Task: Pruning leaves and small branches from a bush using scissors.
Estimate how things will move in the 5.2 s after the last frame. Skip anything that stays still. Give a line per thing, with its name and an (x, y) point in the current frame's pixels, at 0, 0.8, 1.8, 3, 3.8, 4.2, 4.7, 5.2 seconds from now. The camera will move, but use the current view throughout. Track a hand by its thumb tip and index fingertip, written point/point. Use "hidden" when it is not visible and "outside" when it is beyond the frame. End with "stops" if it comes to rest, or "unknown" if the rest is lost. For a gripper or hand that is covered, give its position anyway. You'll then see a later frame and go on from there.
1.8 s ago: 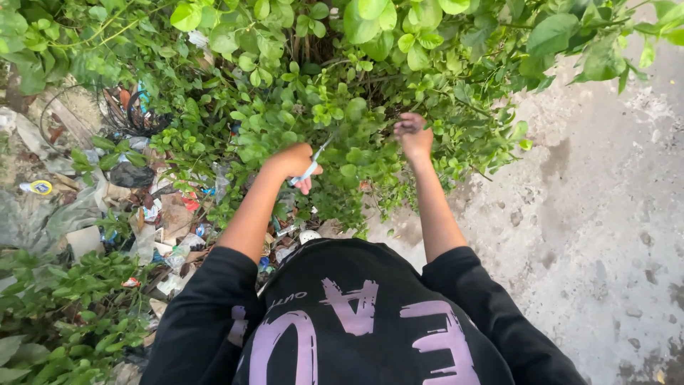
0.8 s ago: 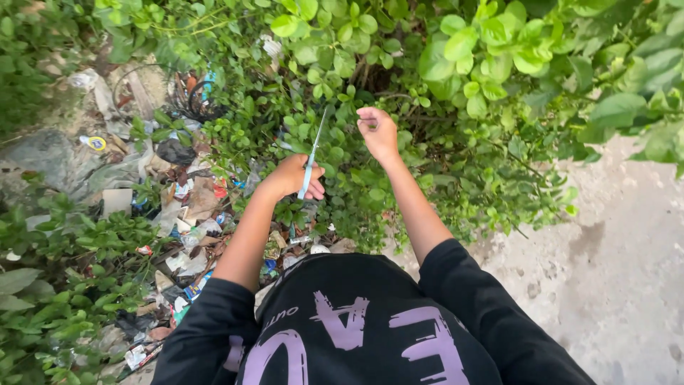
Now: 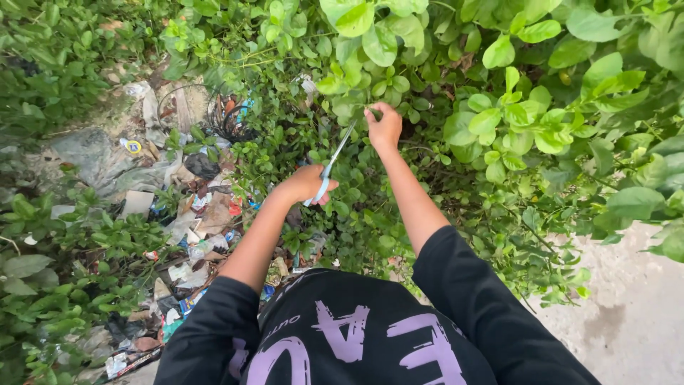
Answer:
light blue-handled scissors: (330, 165) (354, 159) (361, 185) (324, 162) (365, 148) (368, 148) (365, 148) (338, 154)
small leafy sprig: hidden hidden hidden (352, 113) (363, 120) (359, 123) (357, 128) (370, 154)
left hand: (337, 184)/(328, 183) (357, 169)/(347, 173) (363, 201)/(357, 201) (313, 183)/(310, 178) (333, 171)/(334, 153) (336, 171)/(337, 158) (340, 173)/(342, 158) (321, 173)/(321, 170)
right hand: (366, 112)/(373, 109) (383, 134)/(391, 128) (424, 173)/(426, 163) (373, 125)/(375, 128) (373, 145)/(376, 134) (371, 147)/(374, 139) (371, 150)/(382, 135) (390, 154)/(390, 149)

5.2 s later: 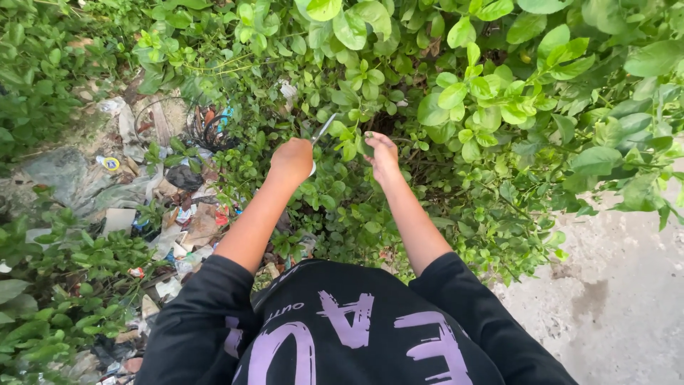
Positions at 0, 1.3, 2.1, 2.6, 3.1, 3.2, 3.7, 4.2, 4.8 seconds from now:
light blue-handled scissors: (316, 139) (297, 139) (295, 134) (304, 141) (309, 116) (310, 114) (313, 112) (312, 110) (282, 130)
short twig with round leaves: hidden (309, 72) (309, 72) (310, 66) (301, 55) (303, 53) (312, 52) (328, 38) hidden
left hand: (301, 158)/(301, 156) (307, 162)/(290, 163) (303, 153)/(287, 162) (297, 163)/(295, 167) (305, 139)/(302, 136) (305, 138)/(302, 135) (308, 136)/(308, 135) (310, 139)/(306, 139) (292, 151)/(281, 161)
right hand: (367, 137)/(366, 132) (351, 111)/(344, 106) (326, 106)/(326, 109) (331, 77)/(326, 65) (322, 65)/(323, 61) (324, 63)/(327, 60) (330, 63)/(338, 64) (323, 63)/(328, 62) (336, 90)/(336, 86)

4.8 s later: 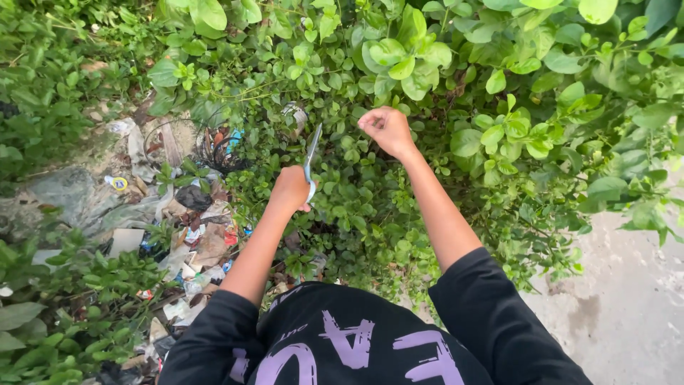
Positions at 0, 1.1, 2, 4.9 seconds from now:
light blue-handled scissors: (308, 163) (391, 167) (437, 121) (512, 77)
left hand: (317, 183)/(306, 192) (397, 190)/(385, 190) (445, 138)/(432, 142) (508, 103)/(518, 108)
right hand: (360, 127)/(359, 123) (502, 76)/(508, 57) (500, 103)/(503, 101) outside

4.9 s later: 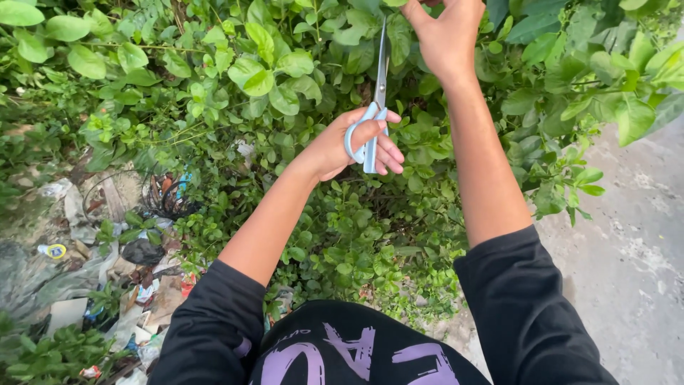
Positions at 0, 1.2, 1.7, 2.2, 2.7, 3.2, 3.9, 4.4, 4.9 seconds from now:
light blue-handled scissors: (381, 94) (334, 111) (300, 140) (263, 163) (275, 174) (283, 160) (300, 130) (307, 127) (307, 132)
long green stem with leaves: (402, 6) (392, 54) hidden hidden hidden hidden hidden hidden hidden
bright green leafy shoot: hidden hidden hidden hidden hidden (314, 43) (326, 29) (336, 33) (349, 37)
left hand: (381, 118)/(397, 120) (346, 147)/(354, 134) (313, 178)/(314, 158) (277, 201)/(280, 186) (285, 209)/(286, 195) (291, 191)/(301, 189) (308, 152)/(322, 156) (313, 150)/(327, 154) (313, 157)/(322, 161)
right hand: outside (390, 79)/(396, 74) (350, 113)/(347, 101) (307, 108)/(294, 84) (282, 85)/(306, 49) (311, 45)/(319, 36) (315, 46)/(338, 52) (322, 46)/(326, 46) (333, 45)/(334, 45)

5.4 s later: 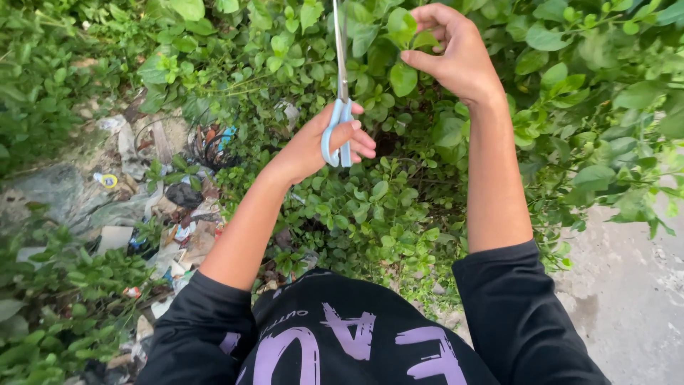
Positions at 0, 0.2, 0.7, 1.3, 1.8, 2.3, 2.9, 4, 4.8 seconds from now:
light blue-handled scissors: (343, 91) (314, 102) (256, 118) (258, 122) (261, 94) (260, 101) (267, 101) (337, 55) (349, 35)
broad-leaved cutting: hidden hidden hidden hidden hidden hidden hidden (420, 82) (388, 81)
left hand: (353, 122)/(360, 112) (328, 131)/(333, 119) (277, 139)/(278, 123) (281, 148)/(276, 137) (279, 123)/(276, 119) (261, 128)/(265, 122) (262, 127)/(267, 120) (317, 86)/(328, 84) (335, 69)/(342, 69)
right hand: (406, 57)/(413, 24) (396, 73)/(389, 33) (366, 84)/(367, 68) (345, 99)/(340, 86) (350, 92)/(347, 82) (332, 77)/(338, 67) (375, 23)/(392, 9) (433, 12)/(423, 25) (431, 28)/(422, 35)

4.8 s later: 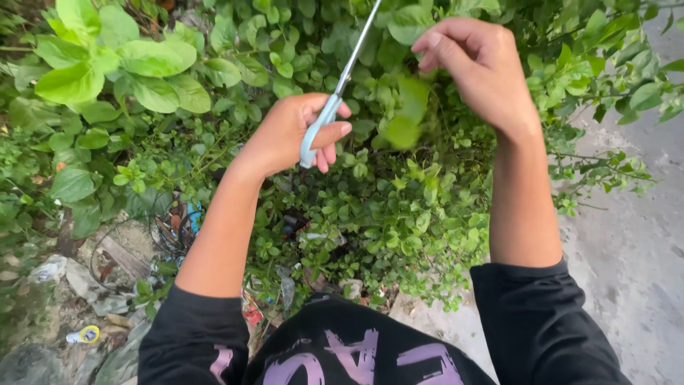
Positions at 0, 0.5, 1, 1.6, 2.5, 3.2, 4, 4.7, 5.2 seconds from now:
light blue-handled scissors: (341, 86) (284, 81) (248, 80) (253, 60) (370, 56) (379, 60) (349, 38) (253, 30) outside
thin leafy branch: hidden hidden hidden outside (451, 8) (445, 17) hidden hidden hidden
left hand: (347, 126)/(347, 121) (298, 125)/(300, 116) (269, 129)/(268, 115) (274, 111)/(273, 99) (368, 94)/(362, 100) (374, 92)/(373, 100) (357, 82)/(355, 82) (274, 83)/(274, 73) (225, 12)/outside
right hand: (432, 38)/(419, 49) outside outside outside outside/(435, 4) outside/(423, 15) outside unknown

